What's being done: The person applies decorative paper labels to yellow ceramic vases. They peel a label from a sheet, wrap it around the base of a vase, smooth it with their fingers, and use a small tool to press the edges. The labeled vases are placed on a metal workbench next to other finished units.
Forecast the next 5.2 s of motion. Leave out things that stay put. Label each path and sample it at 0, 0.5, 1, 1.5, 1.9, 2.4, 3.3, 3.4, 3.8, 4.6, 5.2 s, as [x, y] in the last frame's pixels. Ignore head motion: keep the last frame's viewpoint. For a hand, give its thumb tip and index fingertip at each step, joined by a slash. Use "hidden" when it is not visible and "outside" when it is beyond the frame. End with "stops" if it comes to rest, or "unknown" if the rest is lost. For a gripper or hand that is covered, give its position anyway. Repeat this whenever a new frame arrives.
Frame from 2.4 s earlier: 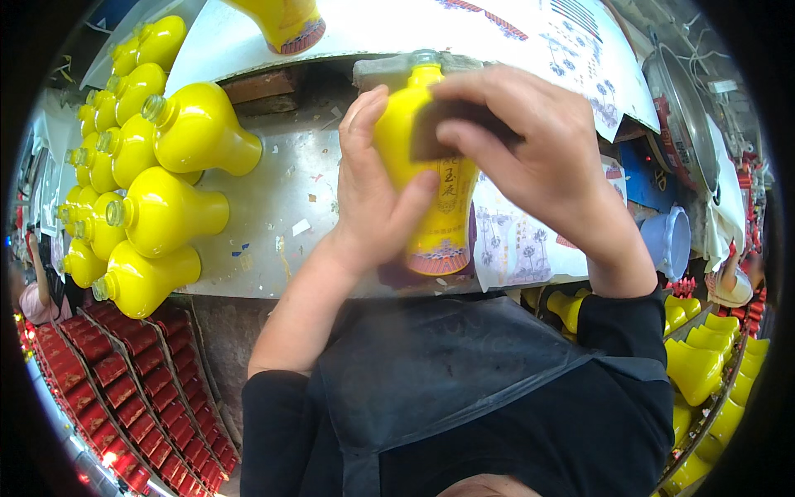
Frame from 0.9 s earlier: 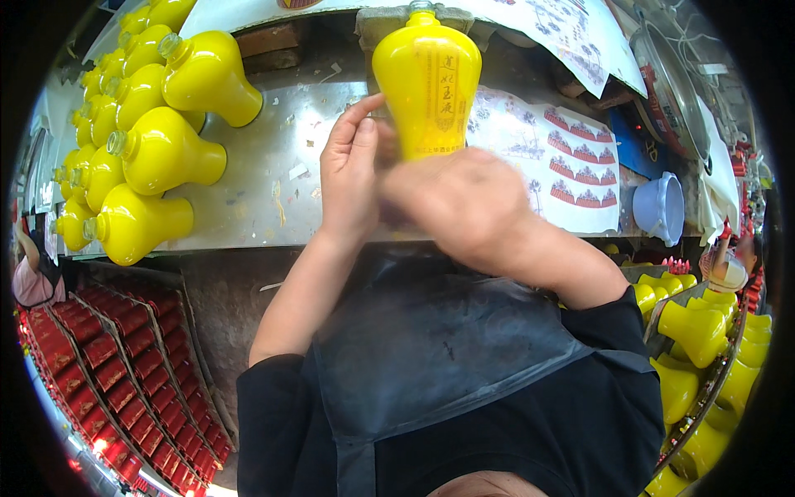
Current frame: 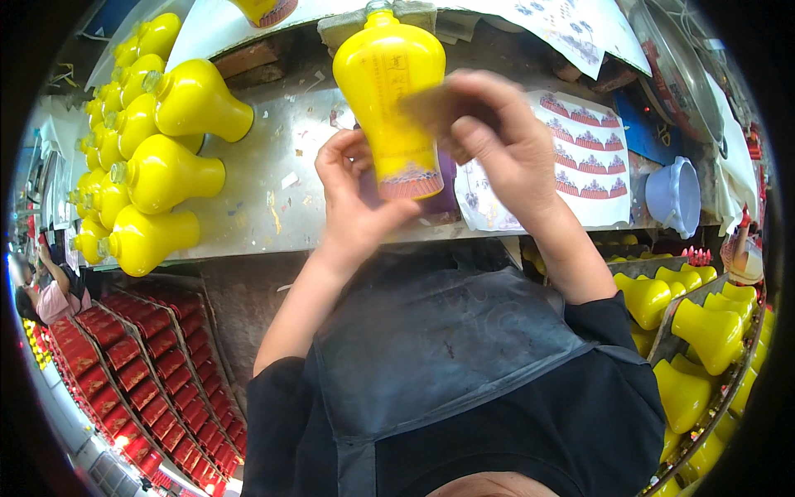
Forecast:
dark flat scraper: [441, 108] [461, 104] [438, 167] [461, 189] [464, 187] [464, 190] [463, 195] [469, 194] [473, 190] [448, 99] [431, 46]
left hand: [416, 196]/[352, 130] [405, 189]/[346, 139] [407, 187]/[358, 136] [395, 137]/[346, 102] [392, 136]/[344, 103] [387, 134]/[340, 103] [388, 135]/[344, 100] [381, 134]/[343, 100] [380, 141]/[338, 98] [389, 150]/[339, 99] [360, 136]/[339, 97]
right hand: [456, 127]/[452, 89] [462, 120]/[469, 87] [458, 168]/[457, 161] [417, 129]/[406, 125] [428, 123]/[412, 131] [430, 126]/[408, 128] [420, 139]/[405, 124] [422, 143]/[403, 123] [425, 134]/[404, 131] [452, 112]/[452, 90] [419, 156]/[401, 140]

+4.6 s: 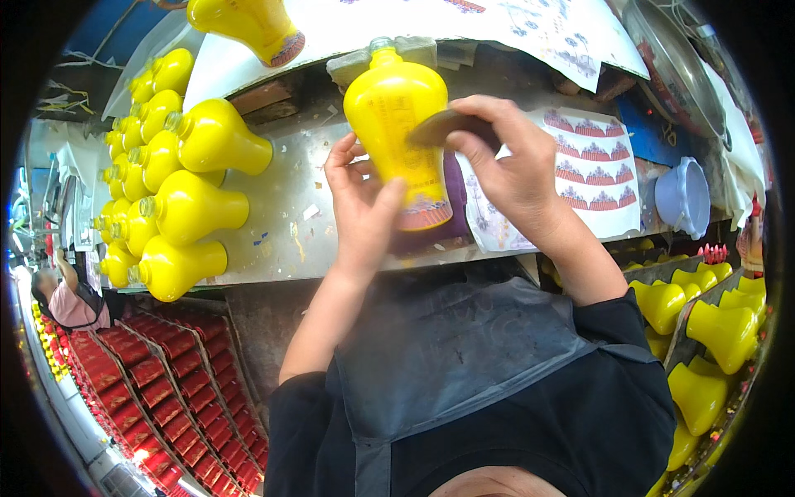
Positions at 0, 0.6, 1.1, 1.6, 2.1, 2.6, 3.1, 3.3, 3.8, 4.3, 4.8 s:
dark flat scraper: [452, 130] [431, 83] [409, 40] [384, 53] [409, 51] [422, 65] [432, 127] [420, 169] [452, 110] [447, 99] [428, 175]
left hand: [402, 181]/[352, 134] [374, 170]/[352, 132] [399, 180]/[355, 131] [402, 184]/[351, 133] [389, 85]/[369, 77] [376, 81]/[369, 77] [367, 70]/[373, 73] [340, 84]/[348, 78] [415, 231]/[380, 167] [416, 218]/[375, 170] [413, 207]/[384, 162]
right hand: [457, 142]/[455, 123] [428, 189]/[410, 177] [407, 49]/[395, 29] [382, 44]/[370, 30] [411, 43]/[403, 19] [419, 54]/[417, 27] [442, 145]/[436, 127] [421, 213]/[412, 198] [456, 129]/[449, 115] [455, 122]/[461, 105] [443, 172]/[440, 158]

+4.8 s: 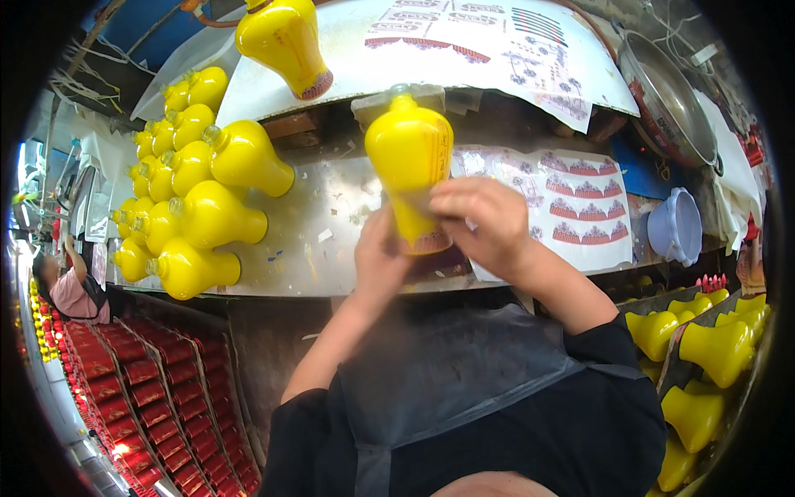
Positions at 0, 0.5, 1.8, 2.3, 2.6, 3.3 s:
dark flat scraper: [432, 205] [467, 249] [506, 239] stops
left hand: [419, 237]/[395, 195] [427, 235]/[388, 185] outside outside outside [249, 4]/outside
right hand: [446, 203]/[444, 190] [466, 196]/[456, 161] [494, 183]/[490, 155] [504, 182]/[495, 167] [500, 184]/[491, 170] [497, 182]/[487, 172]

